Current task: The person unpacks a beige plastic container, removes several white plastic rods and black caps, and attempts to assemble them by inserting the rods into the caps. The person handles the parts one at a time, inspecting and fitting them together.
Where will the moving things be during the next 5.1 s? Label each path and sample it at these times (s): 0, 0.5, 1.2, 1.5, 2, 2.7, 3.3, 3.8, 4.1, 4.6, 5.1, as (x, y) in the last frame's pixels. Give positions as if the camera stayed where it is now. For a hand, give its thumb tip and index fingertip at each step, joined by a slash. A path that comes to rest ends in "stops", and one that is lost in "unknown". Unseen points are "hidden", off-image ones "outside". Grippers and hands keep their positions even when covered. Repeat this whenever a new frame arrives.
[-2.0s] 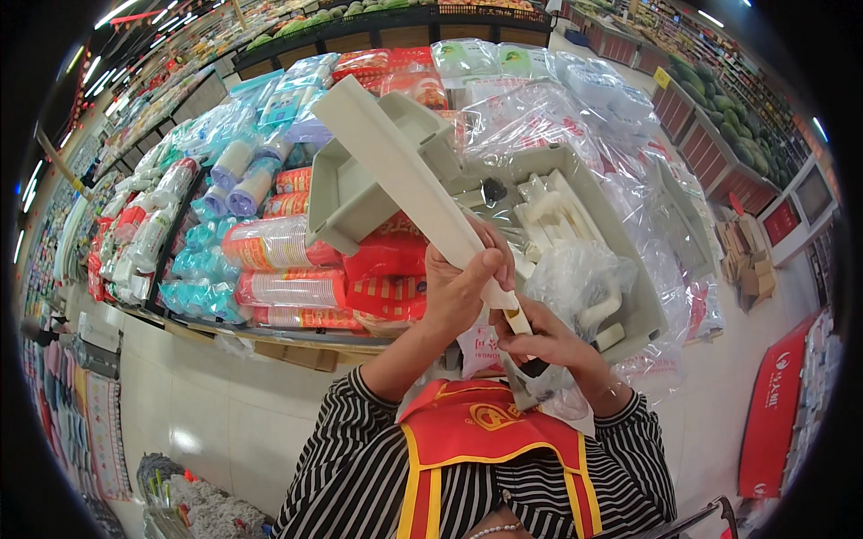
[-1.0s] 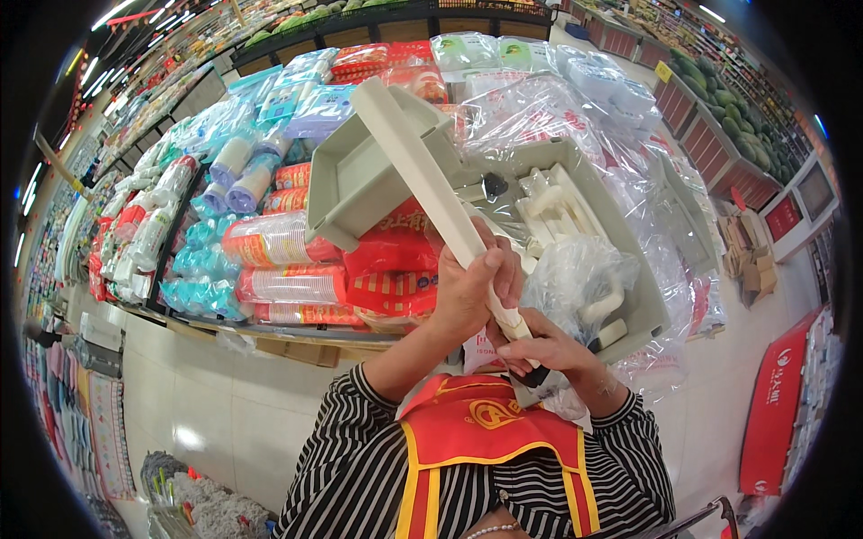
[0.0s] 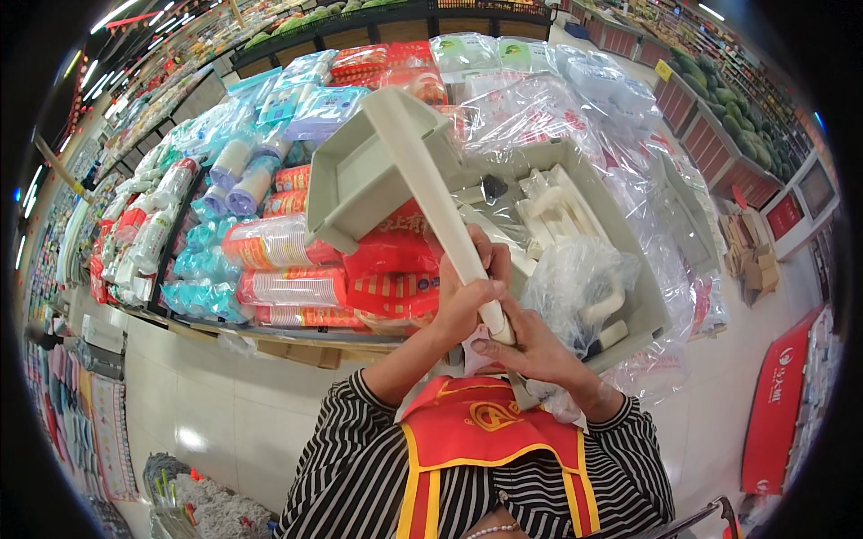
long white plastic rod: (434, 202) (631, 183) (637, 196) (625, 195) (619, 208) (630, 247) (635, 249) (651, 250) (645, 259) (653, 258) (643, 251)
cream socket with black caster wheel: (504, 341) (537, 332) (524, 312) (521, 315) (511, 323) (530, 343) (533, 347) (538, 355) (539, 348) (537, 349) (533, 339)
left hand: (501, 288)/(480, 262) (552, 321)/(547, 245) (547, 311)/(551, 306) (541, 310)/(546, 313) (537, 311)/(539, 315) (558, 365)/(553, 358) (558, 371)/(554, 364) (565, 375)/(559, 371) (569, 370)/(562, 361) (566, 369)/(561, 361) (563, 355)/(558, 351)
right hand: (479, 339)/(482, 295) (568, 278)/(536, 272) (573, 274)/(542, 271) (561, 279)/(531, 273) (555, 286)/(546, 248) (636, 257)/(618, 234) (638, 267)/(622, 237) (629, 294)/(616, 262) (645, 273)/(637, 249) (627, 287)/(620, 266) (642, 254)/(620, 239)

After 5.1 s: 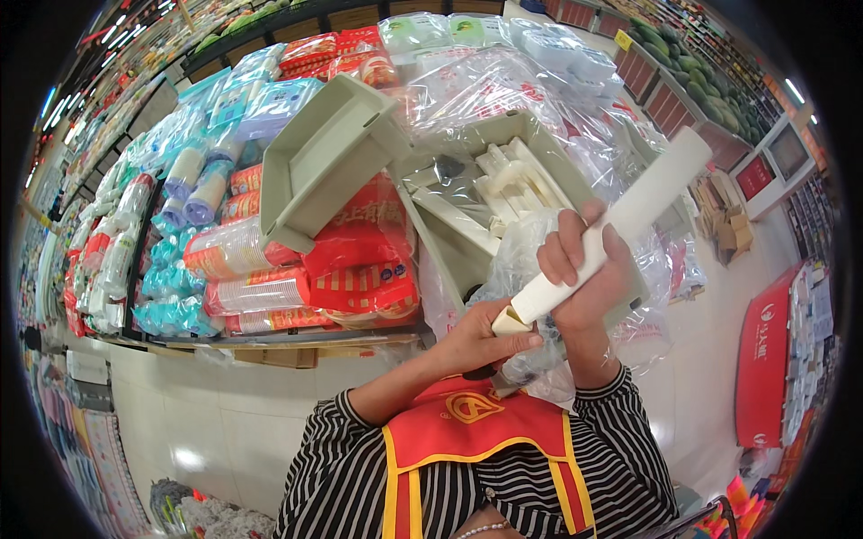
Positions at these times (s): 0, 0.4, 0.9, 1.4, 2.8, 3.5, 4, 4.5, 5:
long white plastic rod: (616, 225) (608, 226) (618, 228) (621, 232) (652, 269) (595, 213) (582, 271) (564, 335) (559, 348)
cream socket with black caster wheel: (506, 325) (508, 328) (511, 326) (516, 335) (523, 354) (477, 365) (441, 310) (457, 331) (425, 319)
left hand: (539, 339)/(533, 334) (526, 329)/(535, 316) (534, 343)/(528, 311) (540, 350)/(538, 321) (542, 364)/(537, 338) (518, 329)/(529, 331) (478, 325)/(469, 303) (477, 350)/(469, 317) (452, 334)/(451, 317)
right hand: (616, 228)/(590, 213) (621, 228)/(581, 203) (621, 230)/(603, 216) (630, 223)/(605, 217) (632, 301)/(624, 265) (561, 255)/(557, 221) (557, 343)/(562, 306) (541, 363)/(537, 309) (528, 370)/(522, 320)

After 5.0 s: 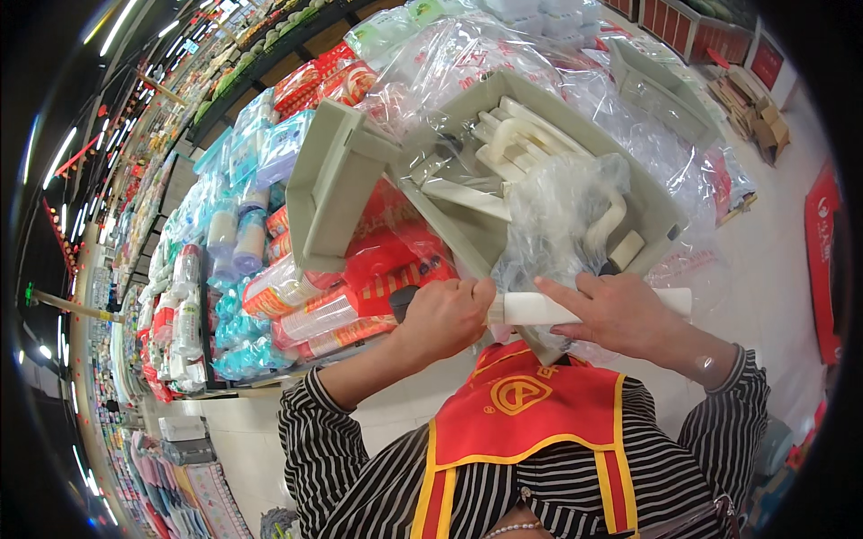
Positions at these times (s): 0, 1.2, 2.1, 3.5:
long white plastic rod: (593, 306) (573, 189) hidden (573, 209)
cream socket with black caster wheel: (452, 306) (465, 329) (473, 304) (484, 291)
crumpled translucent plastic bag: (560, 222) (560, 222) (456, 209) (517, 206)
left hand: (483, 314)/(476, 298) (486, 326)/(472, 319) (497, 302)/(480, 260) (503, 295)/(486, 256)
right hand: (566, 335)/(545, 285) (578, 208)/(590, 169) (486, 202)/(496, 209) (559, 210)/(562, 192)

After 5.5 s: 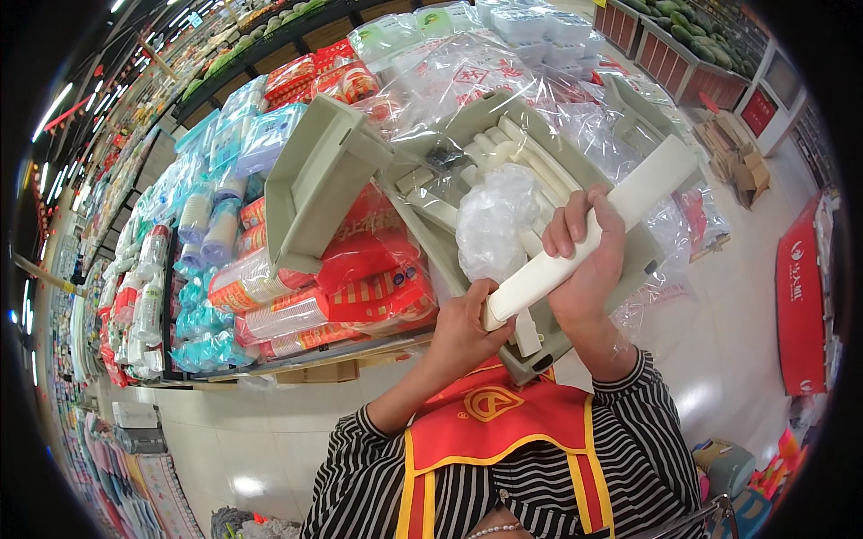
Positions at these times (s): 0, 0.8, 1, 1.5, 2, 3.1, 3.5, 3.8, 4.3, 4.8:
long white plastic rod: (593, 229) (611, 227) (617, 233) (611, 252) (621, 256) (504, 231) (494, 227) (503, 267) (517, 355) (523, 355)
cream socket with black caster wheel: (487, 315) (499, 321) (499, 320) (498, 322) (500, 315) (425, 351) (425, 346) (411, 356) (416, 359) (424, 363)
crumpled translucent plastic bag: (499, 222) (499, 222) (499, 222) (499, 222) (499, 222) (543, 277) (494, 314) (502, 304) (514, 308) (514, 308)
left hand: (514, 316)/(500, 295) (517, 320)/(504, 295) (516, 317)/(503, 296) (517, 325)/(502, 297) (526, 320)/(511, 299) (422, 311)/(440, 304) (417, 303)/(432, 296) (412, 325)/(424, 313) (426, 337)/(437, 329) (432, 342)/(446, 332)
right hand: (600, 197)/(592, 208) (602, 201)/(593, 219) (608, 206)/(596, 224) (631, 216)/(616, 223) (619, 223)/(602, 224) (538, 268)/(553, 243) (493, 323)/(492, 295) (528, 359)/(513, 321) (567, 225)/(574, 208) (559, 205)/(564, 207)

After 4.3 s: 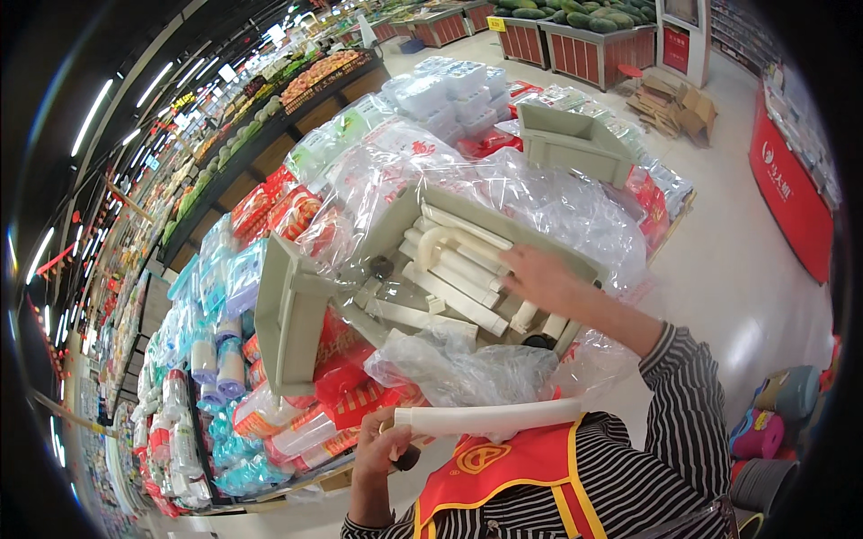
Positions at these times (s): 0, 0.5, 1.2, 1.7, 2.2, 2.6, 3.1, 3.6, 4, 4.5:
long white plastic rod: (488, 418) (495, 417) (488, 366) (508, 336) (476, 310) stops
cream socket with black caster wheel: (401, 445) (409, 446) (407, 420) (426, 399) (403, 354) (412, 386) (420, 403) (431, 405) (438, 406) (391, 414)
long white plastic rod: (467, 228) (467, 233) (520, 230) (546, 263) (495, 254) (445, 353) (436, 367) (439, 369) (474, 346) (472, 364)
left hand: (404, 425)/(412, 416) (409, 428)/(422, 416) (406, 386)/(418, 378) (428, 344)/(436, 354) (425, 345)/(409, 337) (434, 384)/(405, 361) (442, 409)/(412, 374) (448, 411)/(420, 376) (455, 414)/(423, 372) (429, 394)/(396, 341)
right hand: (502, 285)/(507, 266) (502, 262)/(510, 261) (534, 218)/(536, 201) (564, 218)/(554, 207) (497, 265)/(484, 241) (459, 372)/(418, 352) (459, 392)/(420, 375) (456, 400)/(426, 376) (461, 407)/(437, 377) (439, 405)/(430, 371)

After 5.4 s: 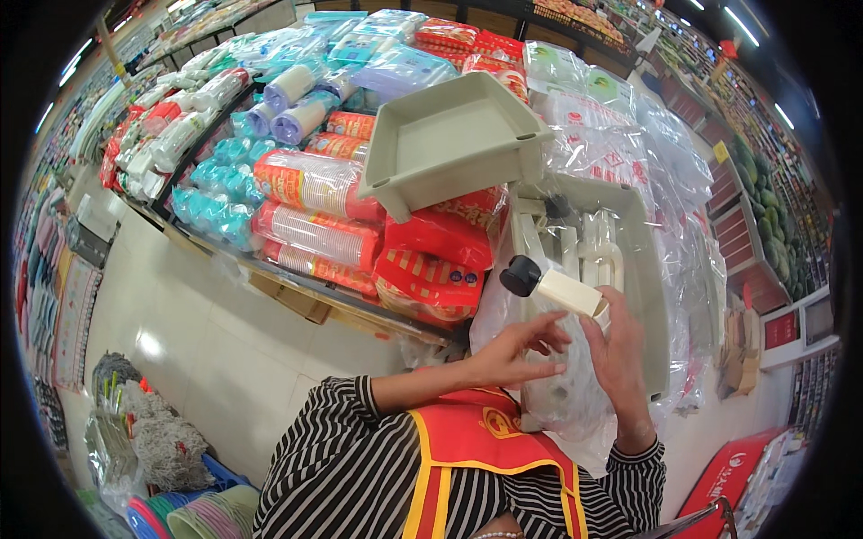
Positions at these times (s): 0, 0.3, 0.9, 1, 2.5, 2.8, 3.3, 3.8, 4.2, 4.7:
cream socket with black caster wheel: (550, 286) (525, 284) (507, 279) (510, 283) (563, 348) (553, 344) (463, 289) (431, 281) (423, 283) (417, 288)
long white plastic rod: (597, 306) (598, 334) (657, 347) (653, 348) (651, 323) (652, 319) (627, 303) stops
crumpled translucent plastic bag: (556, 371) (556, 371) (556, 371) (556, 371) (556, 371) (563, 386) (460, 263) (424, 261) (415, 265) (403, 267)
left hand: (555, 366)/(573, 317) (526, 266)/(545, 269) (503, 247)/(501, 262) (506, 250)/(505, 264) (557, 363)/(572, 346) (545, 361)/(541, 348) (480, 273)/(479, 254) (442, 256)/(442, 241) (431, 252)/(432, 238) (421, 254)/(423, 243)
right hand: (580, 321)/(599, 289) (549, 322)/(568, 288) (736, 345)/(724, 327) (743, 352)/(729, 335) (662, 356)/(676, 350) (657, 354)/(685, 355) (638, 353)/(656, 344) (618, 379)/(615, 373) (608, 390)/(607, 374) (612, 392)/(619, 377)

